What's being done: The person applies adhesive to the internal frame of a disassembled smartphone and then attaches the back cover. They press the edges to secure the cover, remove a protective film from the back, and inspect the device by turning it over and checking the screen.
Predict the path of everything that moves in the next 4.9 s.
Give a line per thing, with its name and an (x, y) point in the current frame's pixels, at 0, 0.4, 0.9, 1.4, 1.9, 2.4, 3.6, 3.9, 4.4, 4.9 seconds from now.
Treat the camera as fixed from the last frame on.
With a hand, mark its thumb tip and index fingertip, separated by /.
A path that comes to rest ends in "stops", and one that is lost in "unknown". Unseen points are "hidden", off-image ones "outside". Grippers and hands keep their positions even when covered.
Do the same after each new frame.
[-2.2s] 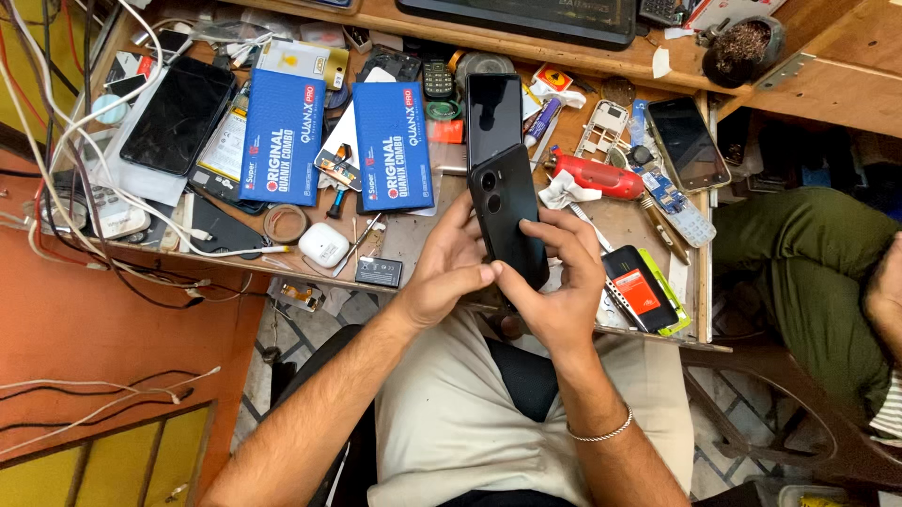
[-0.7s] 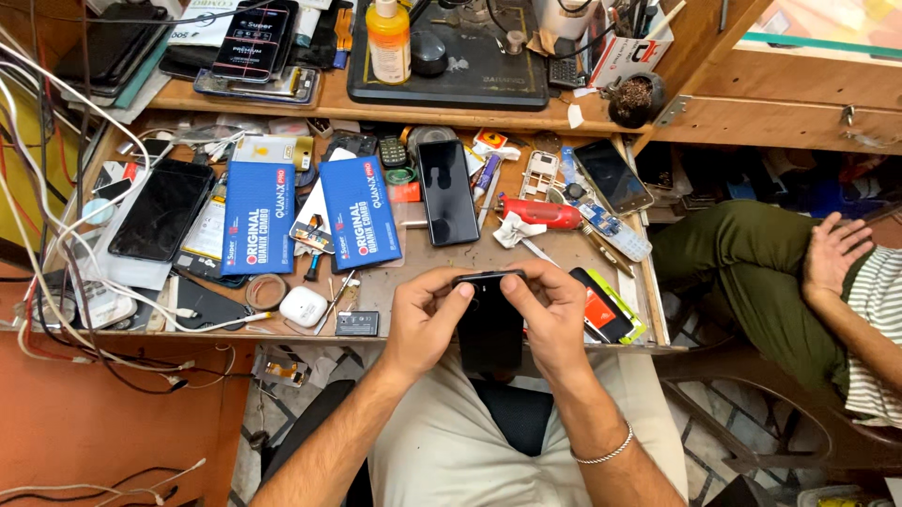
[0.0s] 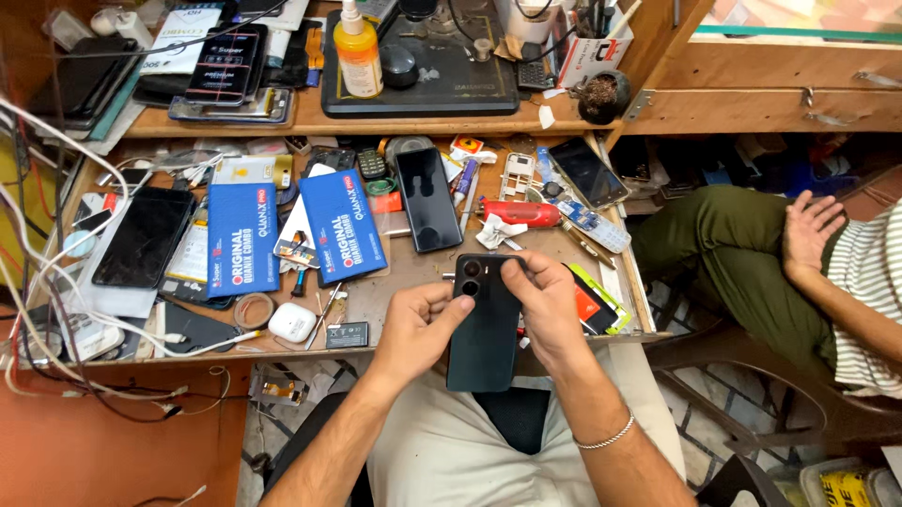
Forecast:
dark teal smartphone with printed screen film: (485, 324) (484, 298) (450, 261) (451, 248) (446, 242) (443, 246) (480, 275) (472, 284) stops
left hand: (468, 300)/(479, 299) (464, 286)/(477, 284) (438, 278)/(450, 279) (449, 292)/(457, 281) (443, 285)/(451, 279) (446, 291)/(450, 277) (454, 277)/(453, 258) (446, 286)/(447, 266) stops
right hand: (511, 265)/(500, 269) (506, 273)/(502, 286) (476, 291)/(465, 294) (493, 284)/(470, 273) (490, 297)/(498, 242) (478, 326)/(461, 287) (547, 270)/(542, 242) (534, 269)/(526, 264) (521, 273)/(520, 259) (531, 275)/(518, 263)

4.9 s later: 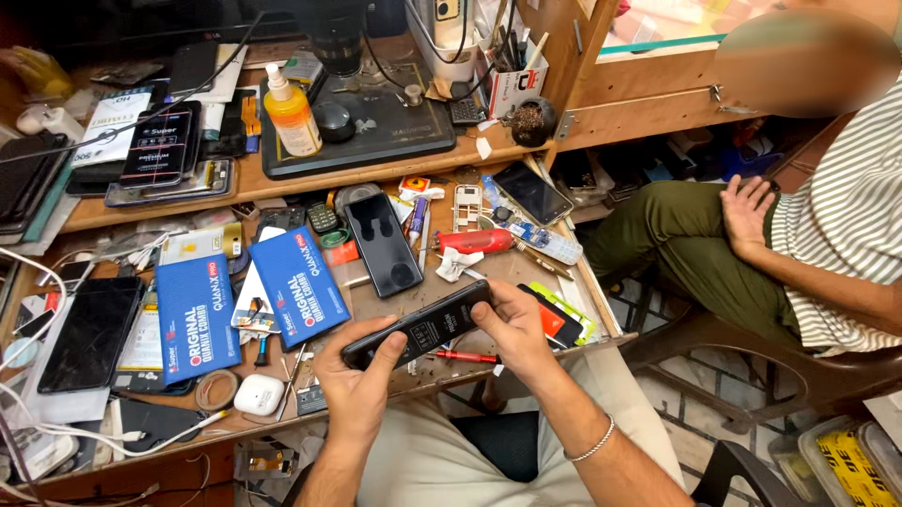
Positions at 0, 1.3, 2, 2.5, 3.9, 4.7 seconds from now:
dark teal smartphone with printed screen film: (420, 328) (427, 349) (420, 360) (419, 361) (386, 299) (427, 342)
left hand: (400, 337)/(391, 322) (424, 355)/(407, 314) (402, 346)/(397, 326) (399, 351)/(392, 332) (387, 322)/(384, 296) (436, 351)/(438, 323)
right hand: (475, 306)/(463, 296) (466, 335)/(454, 319) (440, 343)/(436, 322) (439, 346)/(439, 323) (437, 338)/(425, 307) (461, 298)/(460, 290)

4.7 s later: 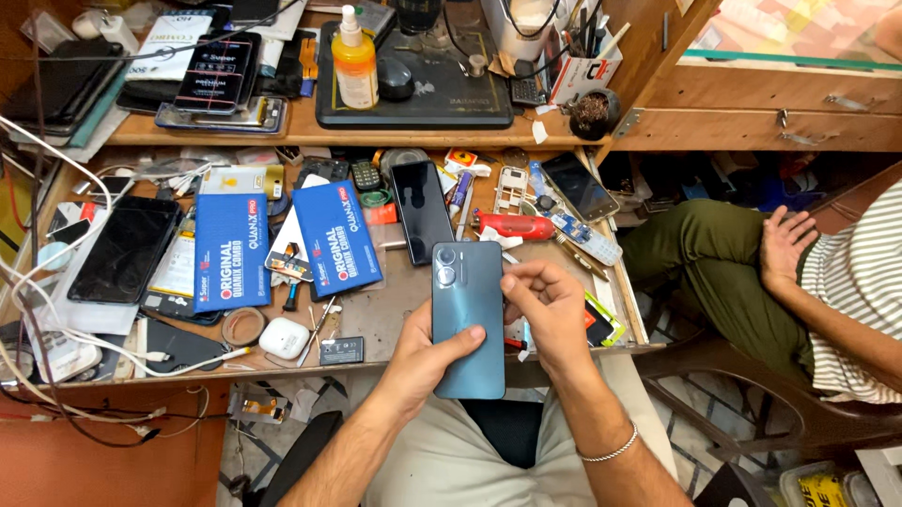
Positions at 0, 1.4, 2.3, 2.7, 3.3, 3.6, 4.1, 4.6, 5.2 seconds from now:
right hand: (507, 283)/(506, 275) (490, 399)/(499, 255) (500, 326)/(508, 250) (500, 321)/(508, 255) (490, 321)/(501, 252) (488, 373)/(503, 252) (487, 370)/(505, 254) (502, 341)/(509, 262) (500, 342)/(508, 265)

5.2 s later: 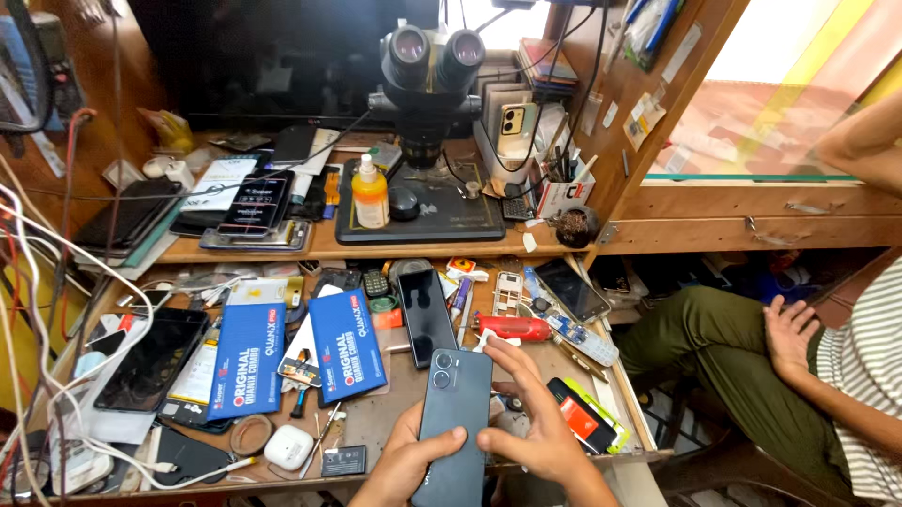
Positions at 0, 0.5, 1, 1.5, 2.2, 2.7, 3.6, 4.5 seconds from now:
dark teal smartphone with printed screen film: (454, 430) (459, 426) (445, 403) (464, 430) (441, 388) (444, 397) (449, 401) (456, 440)
left hand: (460, 430)/(469, 400) (466, 428)/(469, 402) (446, 412)/(446, 382) (457, 449)/(466, 415) (403, 379)/(392, 358) (413, 386)/(406, 367) (421, 381)/(415, 356) (454, 408)/(457, 388)
right hand: (487, 435)/(491, 357) (495, 389)/(496, 353) (478, 469)/(495, 337) (521, 388)/(503, 376) (510, 390)/(501, 355) (517, 380)/(511, 376) (489, 387)/(475, 396) (502, 391)/(491, 374)

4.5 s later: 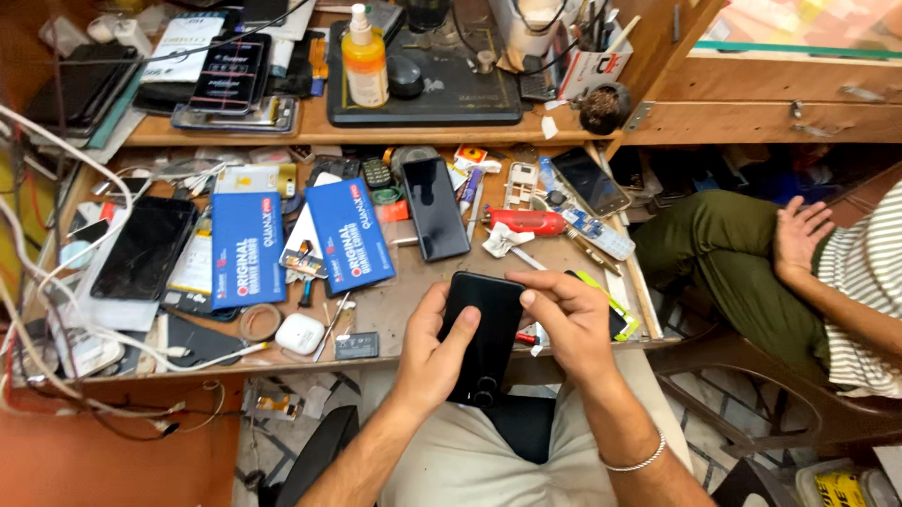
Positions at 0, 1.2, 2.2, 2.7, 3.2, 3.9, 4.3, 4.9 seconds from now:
dark teal smartphone with printed screen film: (476, 339) (485, 298) (432, 312) (581, 236) (481, 276) (449, 304) (448, 307) (447, 311)
left hand: (476, 310)/(478, 290) (446, 303)/(431, 262) (414, 286)/(414, 264) (415, 281)/(424, 253) (427, 290)/(424, 263) (422, 289)/(429, 282) (415, 284)/(428, 286) (399, 278)/(423, 296)
right hand: (525, 294)/(513, 277) (535, 308)/(536, 295) (467, 335)/(463, 290) (569, 277)/(608, 242) (498, 309)/(511, 260) (475, 327)/(476, 283) stops

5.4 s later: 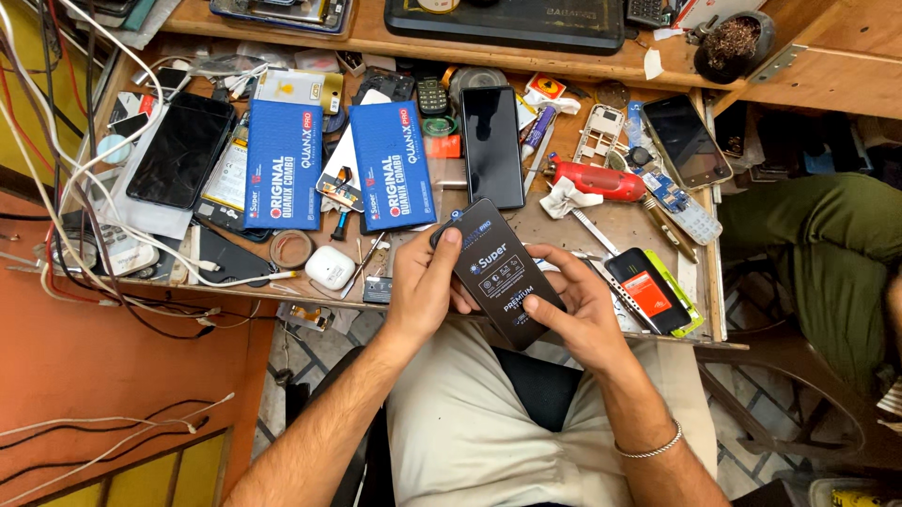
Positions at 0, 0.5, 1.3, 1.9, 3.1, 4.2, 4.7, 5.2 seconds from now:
dark teal smartphone with printed screen film: (499, 275) (500, 274) (502, 277) (501, 278) (518, 249) (511, 308) (502, 315) (500, 313)
left hand: (452, 229)/(475, 248) (455, 232)/(477, 249) (458, 237)/(479, 253) (459, 239)/(480, 250) (480, 245)/(476, 223) (527, 261)/(526, 246) (519, 268)/(524, 226) (516, 272)/(532, 263)
right hand: (527, 302)/(527, 248) (527, 302)/(528, 250) (529, 304)/(531, 254) (530, 305)/(533, 253) (578, 263)/(567, 243) (708, 261)/(714, 244) (663, 227)/(666, 218) (662, 227)/(663, 218)

